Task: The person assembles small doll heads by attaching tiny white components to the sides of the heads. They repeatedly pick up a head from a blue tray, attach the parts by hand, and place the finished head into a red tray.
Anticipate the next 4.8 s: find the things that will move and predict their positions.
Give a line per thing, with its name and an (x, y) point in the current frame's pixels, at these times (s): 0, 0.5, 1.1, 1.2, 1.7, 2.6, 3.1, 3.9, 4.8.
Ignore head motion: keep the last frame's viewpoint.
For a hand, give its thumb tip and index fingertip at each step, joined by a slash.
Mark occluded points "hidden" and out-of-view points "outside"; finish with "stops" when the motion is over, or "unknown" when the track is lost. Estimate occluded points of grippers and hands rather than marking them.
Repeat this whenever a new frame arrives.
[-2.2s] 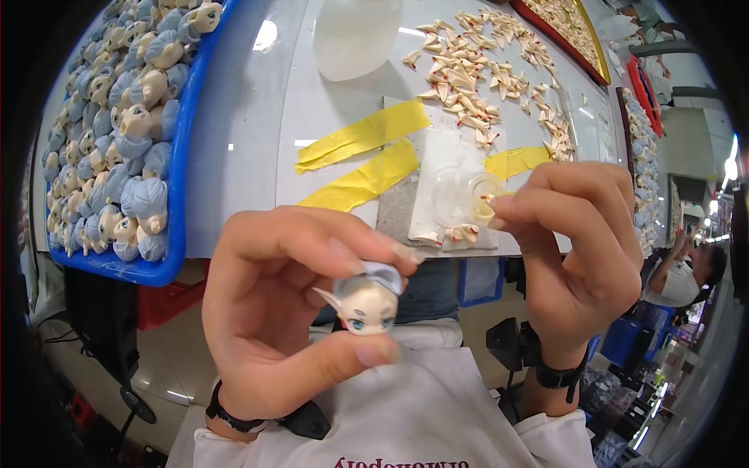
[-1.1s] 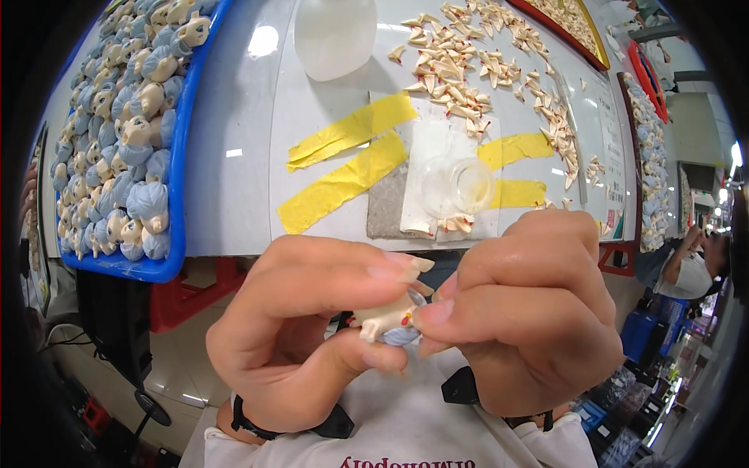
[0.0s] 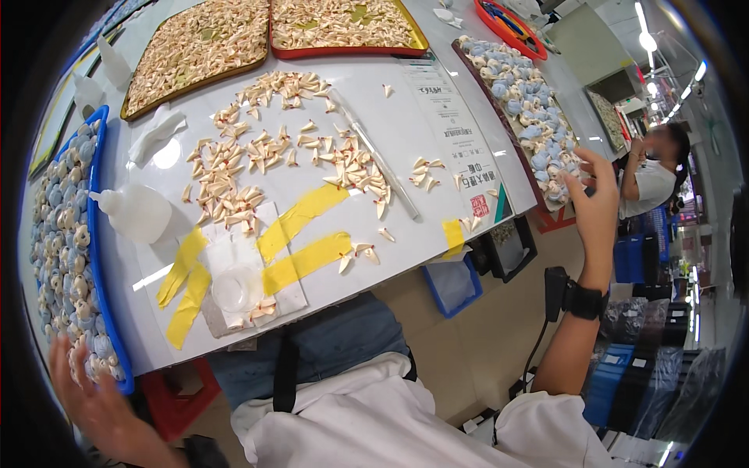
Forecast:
blue-haired doll head: hidden hidden (57, 339) (67, 366) (168, 377) (216, 391) (222, 395) (183, 386) (179, 389)
small pointed doll ear: hidden hidden hidden (488, 171) (256, 285) (240, 417) (250, 425) (184, 401) (167, 394)
left hand: (90, 369)/(59, 338) (79, 323)/(61, 285) (55, 337)/(50, 321) (81, 379)/(68, 363) (162, 400)/(168, 352) (259, 431)/(197, 375) (248, 430)/(208, 368) (229, 426)/(170, 361) (202, 420)/(175, 363)
right hand: (571, 176)/(578, 153) (475, 184)/(472, 171) (517, 156)/(512, 153) (503, 161)/(501, 154) (287, 276)/(258, 264) (240, 436)/(252, 405) (249, 442)/(263, 409) (349, 182)/(347, 156) (391, 155)/(362, 146)

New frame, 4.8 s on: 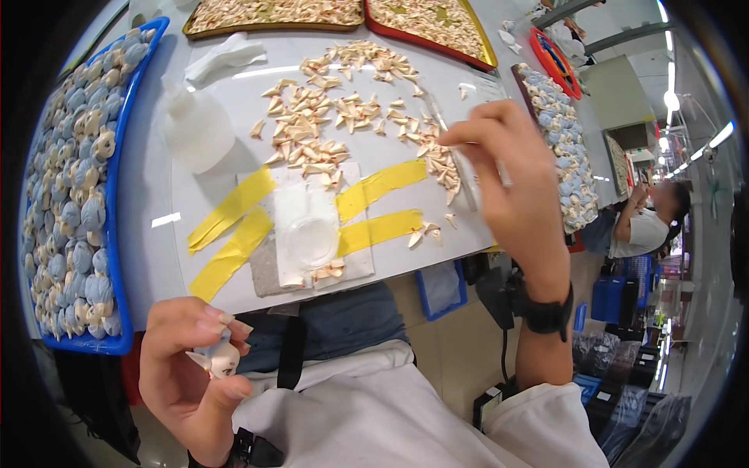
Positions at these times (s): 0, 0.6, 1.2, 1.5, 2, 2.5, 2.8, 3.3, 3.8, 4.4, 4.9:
blue-haired doll head: (219, 355) (239, 357) (238, 347) (260, 341) (281, 352) (552, 205) hidden hidden hidden hidden hidden
small pointed doll ear: hidden (449, 208) (330, 241) (328, 321) (294, 350) hidden hidden hidden hidden hidden hidden
red tray of doll heads: (559, 143) (559, 143) (559, 143) (559, 143) (559, 143) (559, 143) (559, 143) (555, 150) (552, 149) (540, 154) (550, 128)
left hand: (258, 395)/(208, 320) (280, 391)/(228, 350) (273, 400)/(226, 322) (274, 380)/(228, 298) (309, 394)/(252, 319) (274, 364)/(214, 314) (153, 335)/(113, 284) unknown
right hand: (476, 152)/(458, 137) (452, 215)/(462, 195) (378, 229)/(357, 225) (349, 309)/(356, 305) (308, 344)/(306, 343) (545, 214)/(547, 191) (598, 212)/(602, 204) (583, 224)/(586, 220) (578, 226)/(580, 215) (572, 238)/(573, 223) (482, 107)/(481, 94)

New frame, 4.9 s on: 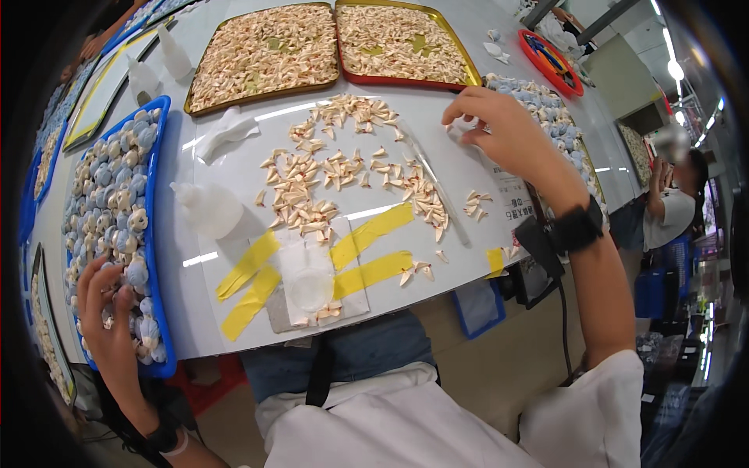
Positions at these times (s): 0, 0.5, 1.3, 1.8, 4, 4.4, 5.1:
blue-haired doll head: hidden (95, 289) (257, 366) (263, 364) (248, 359) (250, 356) (263, 362)
small pointed doll ear: hidden hidden (503, 280) (406, 287) (245, 364) (241, 361) hidden
small pointed doll ear: hidden hidden hidden hidden (476, 204) (491, 225) (355, 267)
left hand: (119, 287)/(115, 273) (90, 302)/(87, 277) (272, 391)/(238, 350) (273, 409)/(264, 355) (277, 385)/(234, 335) (268, 383)/(242, 326) (287, 412)/(259, 374)
right hand: (465, 135)/(461, 123) (478, 151)/(478, 144) (511, 281)/(515, 271) (405, 294)/(413, 269) (489, 210)/(488, 198) (493, 228)/(497, 215) (356, 274)/(362, 249)

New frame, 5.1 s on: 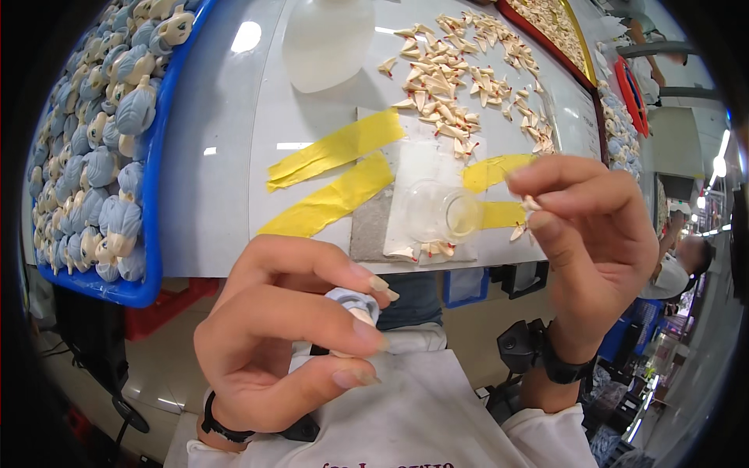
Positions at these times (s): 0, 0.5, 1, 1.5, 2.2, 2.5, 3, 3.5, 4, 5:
blue-haired doll head: (352, 311) (341, 325) (329, 311) (336, 307) (334, 318) (324, 320) (324, 335) (325, 321) (332, 318) (386, 350)
small pointed doll ear: (530, 205) (599, 204) hidden hidden hidden hidden hidden hidden hidden hidden
small pointed doll ear: hidden hidden hidden (542, 225) (571, 253) (596, 248) (595, 211) (564, 215) (496, 214) (416, 352)
left hand: (388, 400)/(342, 333) (376, 371)/(330, 302) (365, 349)/(312, 284) (369, 336)/(331, 291) (363, 346)/(329, 298) (353, 351)/(320, 299) (342, 378)/(313, 299) (337, 377)/(323, 286) (364, 377)/(315, 268) (408, 419)/(355, 310)
right hand: (527, 213)/(553, 188) (595, 203)/(605, 193) (580, 217)/(583, 198) (550, 233)/(555, 226) (574, 257)/(584, 245) (594, 253)/(606, 246) (583, 224)/(611, 209) (556, 226)/(580, 210) (509, 219)/(527, 208) (423, 343)/(445, 345)

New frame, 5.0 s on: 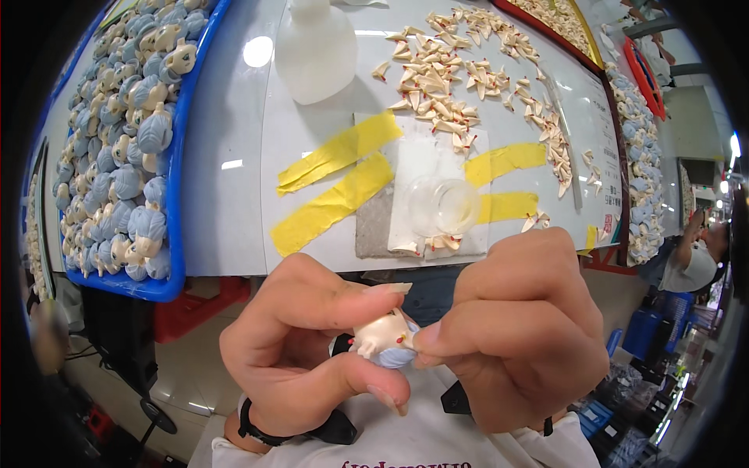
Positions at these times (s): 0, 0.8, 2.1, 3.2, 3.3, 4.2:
blue-haired doll head: (385, 338) (652, 230) hidden hidden hidden hidden
blue-haired doll head: hidden hidden hidden (276, 327) (289, 324) (316, 359)
small pointed doll ear: hidden hidden hidden (458, 206) (461, 196) (554, 274)
left hand: (404, 408)/(357, 300) (362, 325)/(326, 267) (131, 125)/(145, 68) (267, 357)/(255, 271) (269, 352)/(262, 264) (339, 412)/(298, 313)
right hand: (424, 333)/(436, 333) (648, 233)/(656, 217) (640, 196)/(637, 189) (500, 198)/(502, 183) (497, 186)/(499, 170) (556, 280)/(571, 257)

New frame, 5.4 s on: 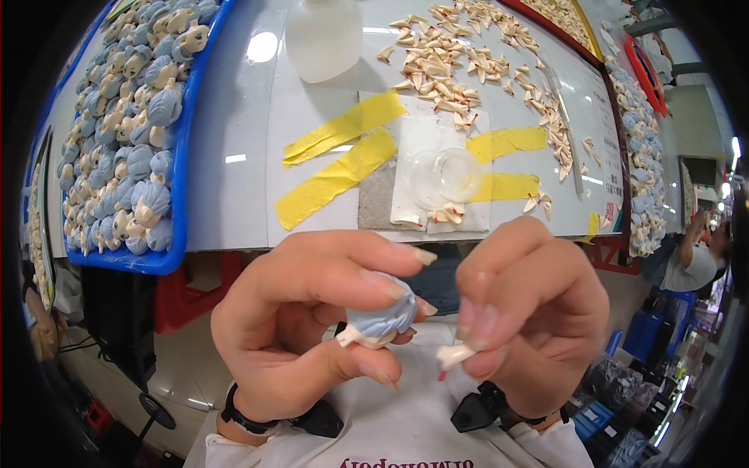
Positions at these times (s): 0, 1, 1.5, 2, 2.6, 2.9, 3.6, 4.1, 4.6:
blue-haired doll head: (379, 311) (345, 295) (342, 282) (335, 287) (331, 301) (358, 293) (400, 308) (655, 218) (654, 209)
small pointed doll ear: (454, 356) (335, 315) (316, 286) hidden hidden hidden hidden hidden hidden
small pointed doll ear: hidden (540, 208) (596, 207) (563, 168) (488, 179) (484, 182) (425, 312) hidden hidden
left hand: (414, 416)/(363, 282) (407, 363)/(316, 246) (399, 353)/(320, 232) (382, 403)/(321, 303) (370, 373)/(326, 269) (401, 388)/(356, 246) (430, 387)/(383, 271) (398, 320)/(353, 246) (224, 245)/(216, 186)
right hand: (447, 375)/(491, 327) (552, 218)/(562, 214) (600, 213)/(608, 202) (574, 179)/(582, 158) (520, 185)/(518, 176) (504, 188)/(512, 185) (435, 319)/(458, 296) (653, 223)/(657, 204) (656, 210)/(656, 198)

